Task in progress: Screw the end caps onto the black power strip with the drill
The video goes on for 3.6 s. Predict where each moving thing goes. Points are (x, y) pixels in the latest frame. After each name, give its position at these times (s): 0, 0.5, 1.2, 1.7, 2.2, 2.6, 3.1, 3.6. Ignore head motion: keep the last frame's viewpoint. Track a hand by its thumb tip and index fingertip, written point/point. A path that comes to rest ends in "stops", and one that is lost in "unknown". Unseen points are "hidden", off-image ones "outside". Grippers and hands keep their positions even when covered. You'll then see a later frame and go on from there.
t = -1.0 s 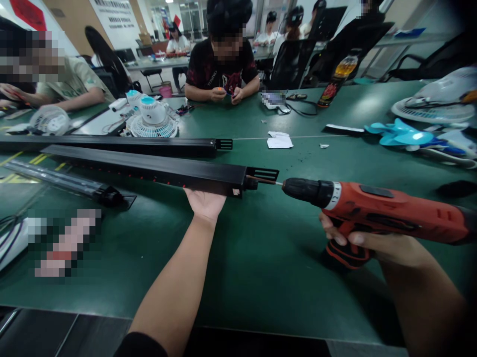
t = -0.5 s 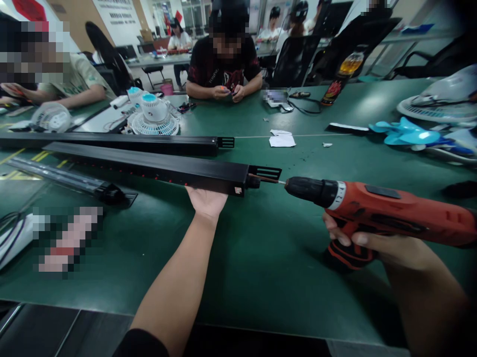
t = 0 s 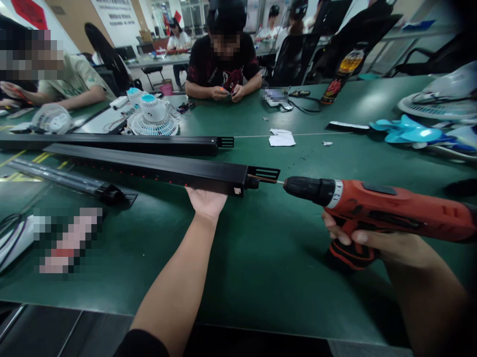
red and black cordless drill: (373, 207) (378, 210) (384, 212) (384, 211) (382, 211) (380, 210) stops

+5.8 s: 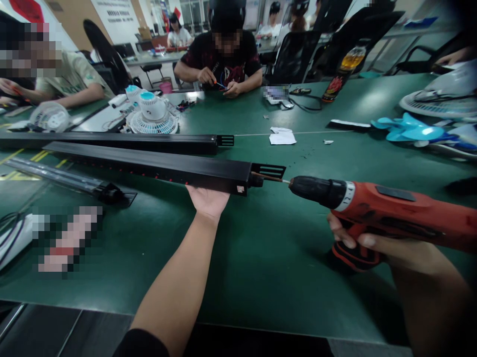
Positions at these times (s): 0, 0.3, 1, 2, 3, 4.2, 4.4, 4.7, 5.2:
right hand: (347, 234)/(331, 223) (346, 233)/(331, 224) (346, 234)/(334, 224) (347, 235)/(333, 221) (350, 232)/(332, 219) (350, 231)/(334, 219) (352, 232)/(333, 219) (351, 234)/(336, 215) (350, 234)/(337, 218)

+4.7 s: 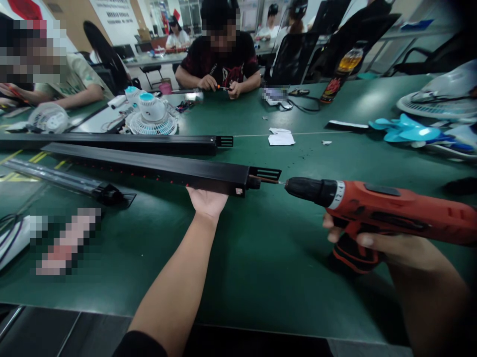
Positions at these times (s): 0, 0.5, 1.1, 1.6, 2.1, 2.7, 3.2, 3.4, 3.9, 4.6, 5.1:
right hand: (349, 235)/(334, 216) (348, 235)/(335, 218) (349, 236)/(335, 216) (348, 224)/(329, 211) (352, 228)/(329, 220) (352, 227)/(330, 218) (360, 229)/(333, 219) (361, 233)/(334, 219) (360, 231)/(334, 224) (361, 234)/(330, 224) (365, 235)/(332, 221)

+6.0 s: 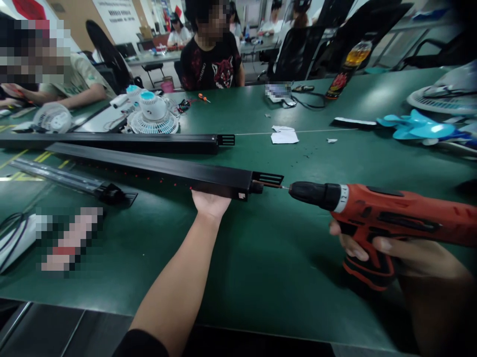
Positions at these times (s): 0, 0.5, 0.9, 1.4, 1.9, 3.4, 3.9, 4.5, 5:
red and black cordless drill: (379, 213) (382, 214) (388, 220) (383, 217) (390, 220) stops
right hand: (366, 236)/(334, 226) (364, 237)/(336, 227) (355, 241)/(340, 233) (359, 241)/(340, 225) (362, 241)/(343, 225) (373, 254)/(340, 229) (367, 243)/(345, 229) (364, 240)/(340, 229) (366, 244)/(343, 228)

